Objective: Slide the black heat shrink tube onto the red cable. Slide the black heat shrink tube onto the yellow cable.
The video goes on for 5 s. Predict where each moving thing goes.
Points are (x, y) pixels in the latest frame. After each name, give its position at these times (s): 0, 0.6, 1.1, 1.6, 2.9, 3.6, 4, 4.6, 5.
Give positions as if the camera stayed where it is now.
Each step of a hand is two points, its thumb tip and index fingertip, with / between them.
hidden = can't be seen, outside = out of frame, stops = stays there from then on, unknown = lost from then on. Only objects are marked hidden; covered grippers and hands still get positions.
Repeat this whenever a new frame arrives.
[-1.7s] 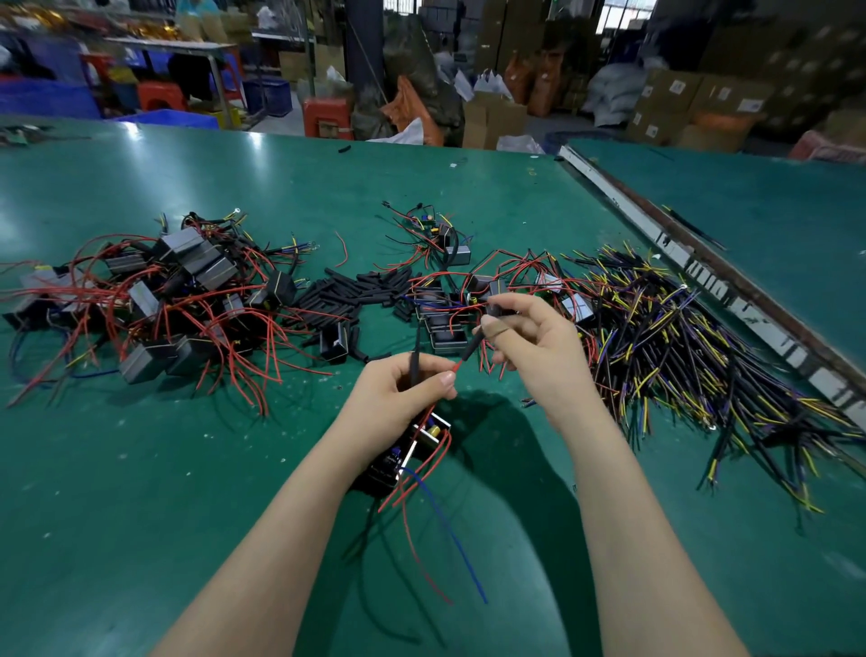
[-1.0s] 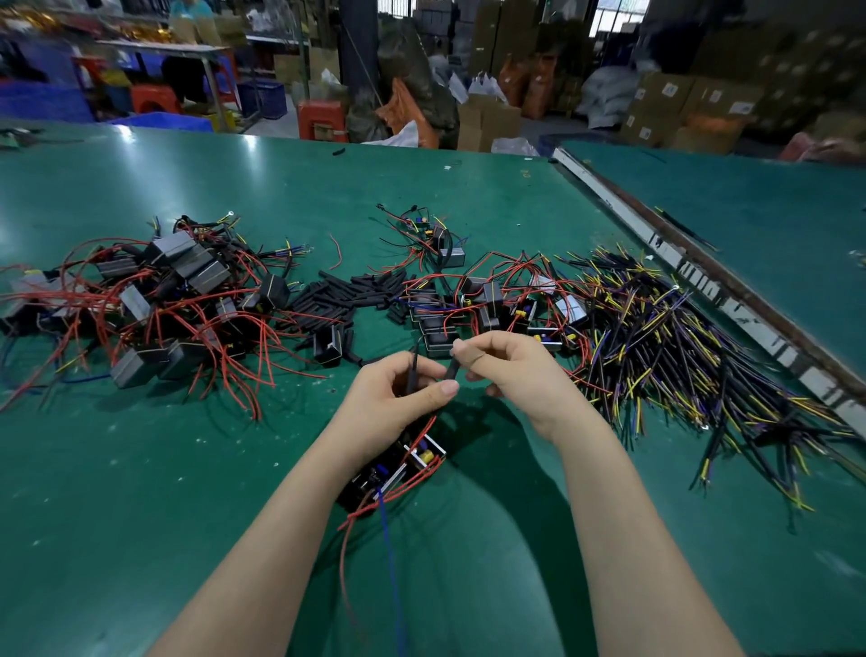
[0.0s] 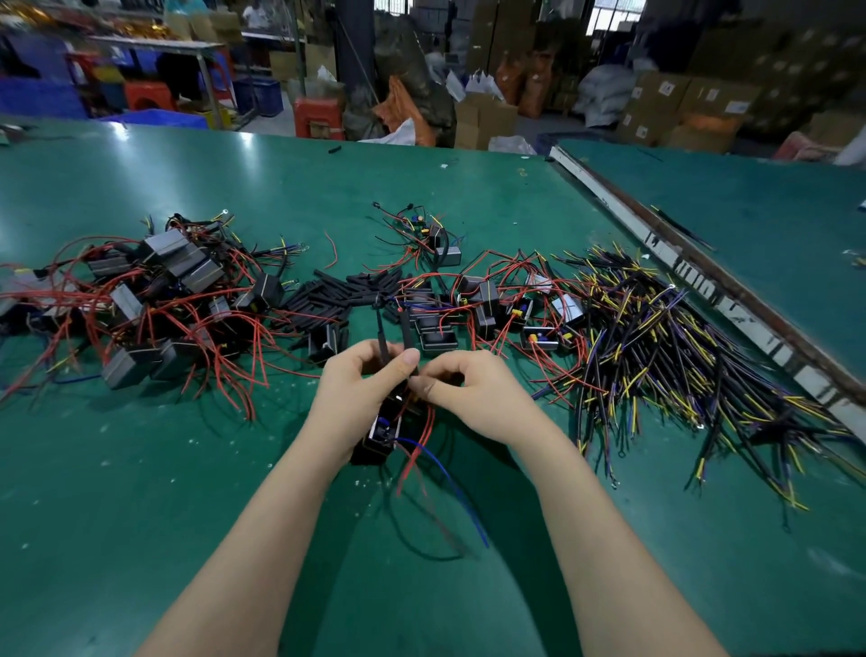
black electronic module assembly with red and blue wires: (383, 428) (395, 447) (402, 444) (425, 456) (408, 443) (416, 459) (414, 456) (413, 449) (417, 449)
black cable with yellow and purple leads: hidden hidden hidden (662, 316) (523, 353) (529, 324) (513, 316) (525, 331) (554, 321)
black heat shrink tube: (409, 339) (448, 370) (441, 386) (467, 408) (439, 387) (459, 404) (451, 400) (452, 394) (452, 390)
black heat shrink tube: (383, 350) (418, 370) (425, 378) (442, 404) (421, 388) (432, 415) (434, 368) (417, 361) hidden
left hand: (415, 352)/(413, 357) (443, 388)/(439, 388) (418, 344)/(438, 347) (447, 363)/(464, 374) (422, 345)/(436, 349) (461, 367)/(463, 390) (452, 365)/(455, 378) (435, 351)/(442, 362) (435, 344)/(462, 357)
right hand: (409, 381)/(414, 393) (465, 334)/(455, 331) (455, 328)/(451, 347) (665, 332)/(664, 319) (496, 340)/(492, 321) (520, 322)/(521, 320) (478, 347)/(475, 342) (448, 377)/(456, 377) (474, 342)/(471, 354)

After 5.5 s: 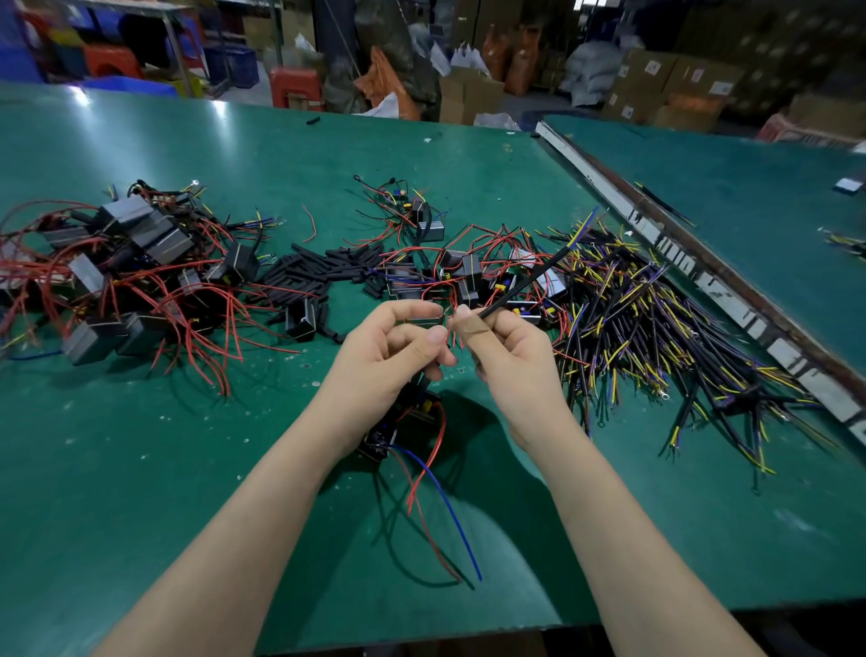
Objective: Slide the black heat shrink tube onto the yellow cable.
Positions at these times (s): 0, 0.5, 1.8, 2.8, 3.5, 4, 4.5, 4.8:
black electronic module assembly with red and blue wires: (396, 420) (394, 428) (364, 447) (384, 431) (382, 431) (397, 436) (379, 443) (369, 449)
black cable with yellow and purple leads: (530, 278) (530, 279) (474, 287) (477, 273) (490, 273) (480, 274) (464, 283) (469, 284)
left hand: (442, 332)/(444, 315) (438, 328)/(450, 317) (435, 366)/(445, 363) (419, 326)/(418, 335) (449, 349)/(459, 348) (425, 324)/(434, 325) (430, 358)/(438, 360) (443, 369)/(444, 379)
right hand: (459, 308)/(450, 326) (456, 309)/(447, 321) (447, 344)/(446, 342) (438, 335)/(450, 354) (457, 332)/(454, 358) (434, 335)/(457, 365) (442, 353)/(470, 376) (446, 359)/(473, 376)

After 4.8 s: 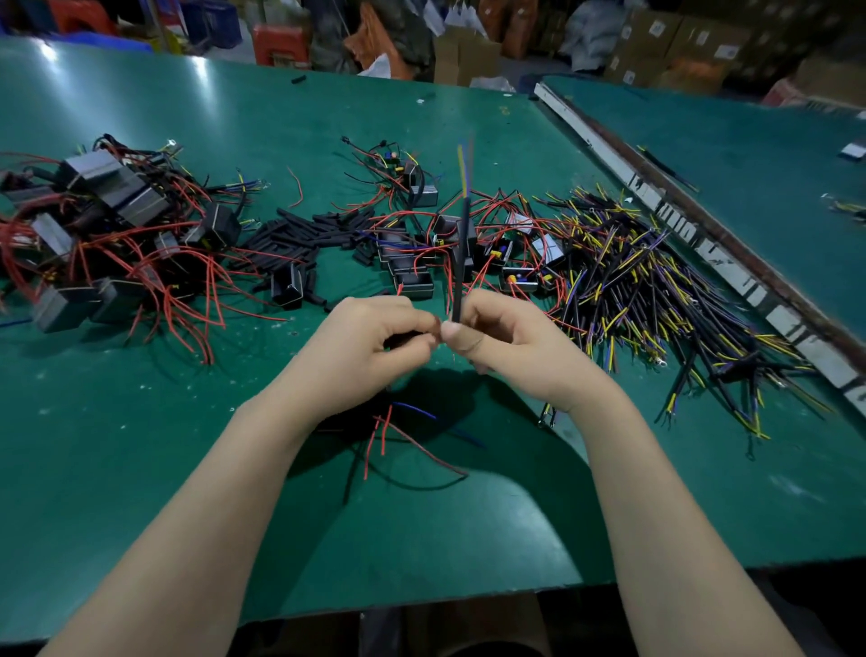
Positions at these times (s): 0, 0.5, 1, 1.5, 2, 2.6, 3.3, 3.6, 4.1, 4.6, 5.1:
black electronic module assembly with red and blue wires: (359, 417) (361, 420) (383, 412) (372, 403) (387, 382) (374, 409) (351, 410) (379, 388) (391, 375) (404, 360) (401, 357)
black cable with yellow and purple leads: (463, 244) (446, 233) (470, 208) (479, 230) (502, 243) (491, 252) (482, 256) (506, 260) (507, 278) stops
black heat shrink tube: hidden (391, 375) (404, 361) hidden hidden (416, 355) (400, 362) (424, 321) hidden hidden hidden
black heat shrink tube: hidden hidden (390, 358) (395, 331) (399, 308) (413, 312) (410, 309) (402, 322) hidden hidden hidden
left hand: (435, 335)/(436, 345) (439, 342)/(461, 350) (431, 305)/(453, 306) (423, 287)/(425, 273) (425, 306)/(438, 309) (445, 312)/(446, 330) (445, 327)/(439, 307) (441, 320)/(433, 304) (431, 292)/(433, 276) (436, 289)/(441, 272) (430, 281)/(429, 267)
right hand: (438, 324)/(467, 341) (451, 308)/(455, 320) (447, 277)/(445, 292) (450, 276)/(437, 287) (460, 278)/(458, 284) (450, 292)/(445, 302) (437, 294)/(441, 313) (469, 284)/(467, 291) (452, 280)/(453, 288) (450, 282)/(452, 287) (458, 274)/(466, 287)

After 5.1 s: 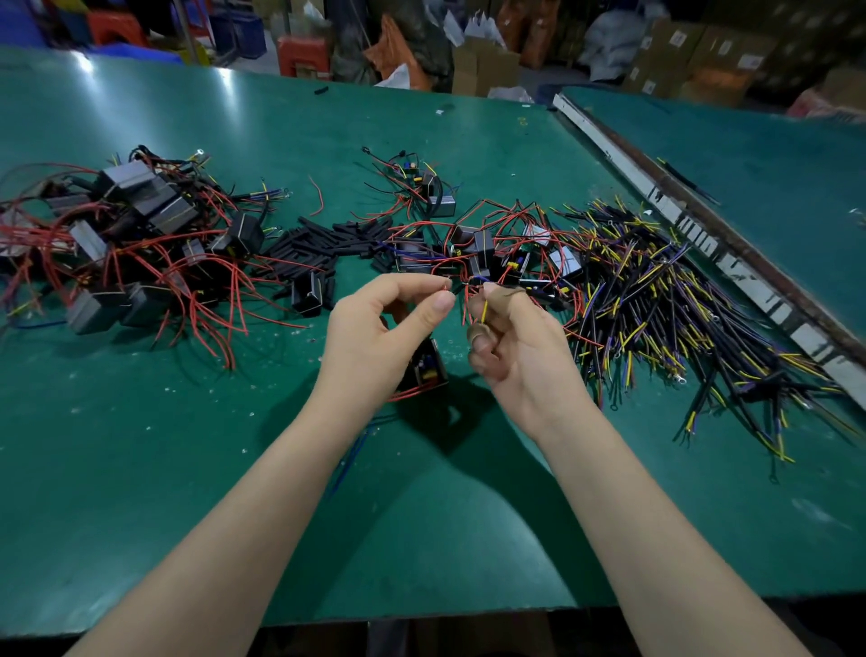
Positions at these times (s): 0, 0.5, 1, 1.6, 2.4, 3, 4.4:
right hand: (478, 288)/(485, 300) (466, 292)/(474, 304) (457, 298)/(459, 309) (467, 297)/(471, 304) (464, 296)/(470, 305) (463, 292)/(466, 308) (451, 298)/(450, 309)

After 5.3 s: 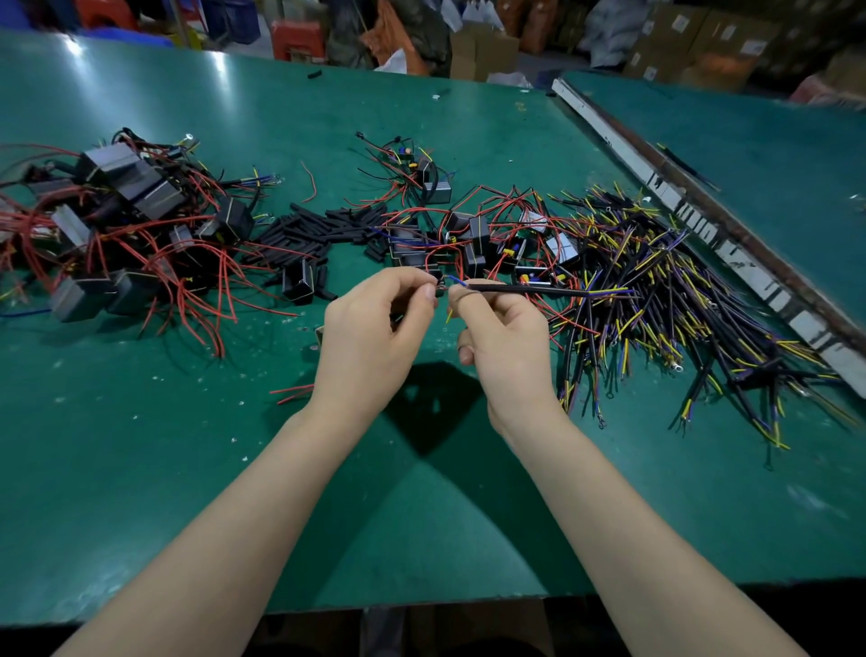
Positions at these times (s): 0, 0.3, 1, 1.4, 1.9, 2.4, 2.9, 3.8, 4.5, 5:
black electronic module assembly with red and blue wires: hidden hidden (312, 338) (311, 333) (319, 344) (315, 347) (320, 346) (387, 357) stops
black cable with yellow and purple leads: (530, 289) (534, 288) (531, 271) (522, 265) (515, 298) (531, 279) (527, 259) (555, 264) (546, 269) (540, 294)
left hand: (425, 286)/(433, 281) (434, 290)/(443, 282) (424, 310)/(427, 304) (426, 325)/(435, 326) (425, 296)/(434, 290) (426, 308)/(426, 303) (439, 320)/(448, 316) (413, 306)/(416, 297) (433, 301)/(430, 291) (423, 281)/(429, 273)
right hand: (452, 291)/(454, 299) (458, 290)/(458, 295) (447, 301)/(447, 306) (441, 312)/(446, 322) (442, 296)/(456, 307) (440, 300)/(443, 301) (445, 301)/(451, 318) (474, 277)/(477, 286) (456, 283)/(456, 295) (450, 282)/(457, 279)

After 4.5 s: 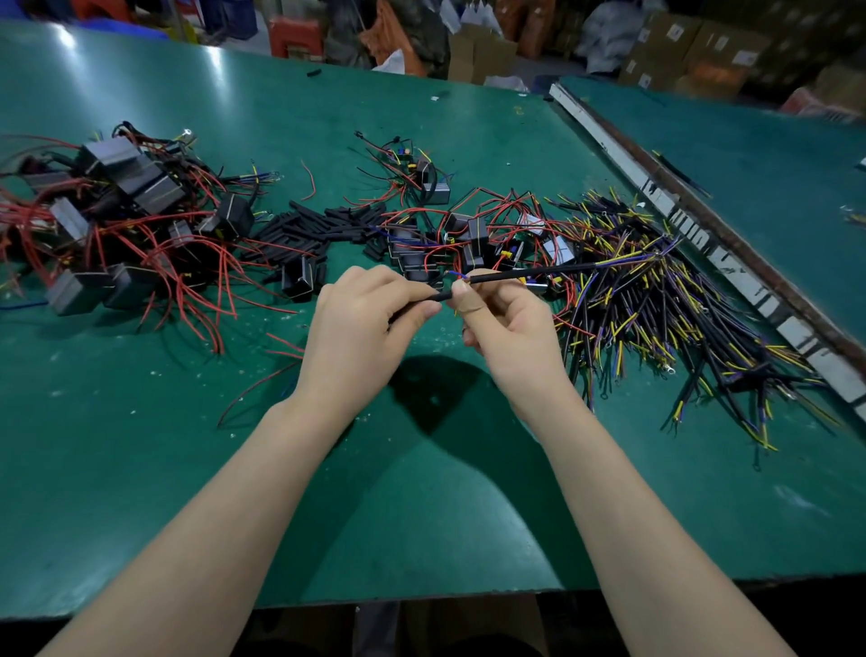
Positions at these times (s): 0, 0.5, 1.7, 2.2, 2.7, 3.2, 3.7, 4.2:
black electronic module assembly with red and blue wires: (386, 358) (387, 361) (321, 339) (375, 373) (379, 373) (316, 334) (313, 343) (377, 377)
black cable with yellow and purple leads: (544, 271) (537, 295) (554, 289) (556, 284) (555, 286) (552, 284) (550, 284) (560, 283)
black heat shrink tube: hidden (395, 290) (399, 321) (399, 321) (399, 320) (399, 320) (400, 325) (435, 311)
left hand: (432, 300)/(429, 291) (423, 280)/(429, 273) (441, 309)/(450, 302) (440, 303)/(437, 288) (447, 314)/(449, 293) (437, 303)/(444, 293) (439, 309)/(442, 309) (437, 319)/(432, 322)
right hand: (455, 283)/(455, 295) (449, 282)/(457, 279) (468, 288)/(467, 304) (466, 290)/(461, 306) (466, 301)/(467, 318) (464, 294)/(461, 307) (461, 293)/(455, 311) (472, 289)/(470, 308)

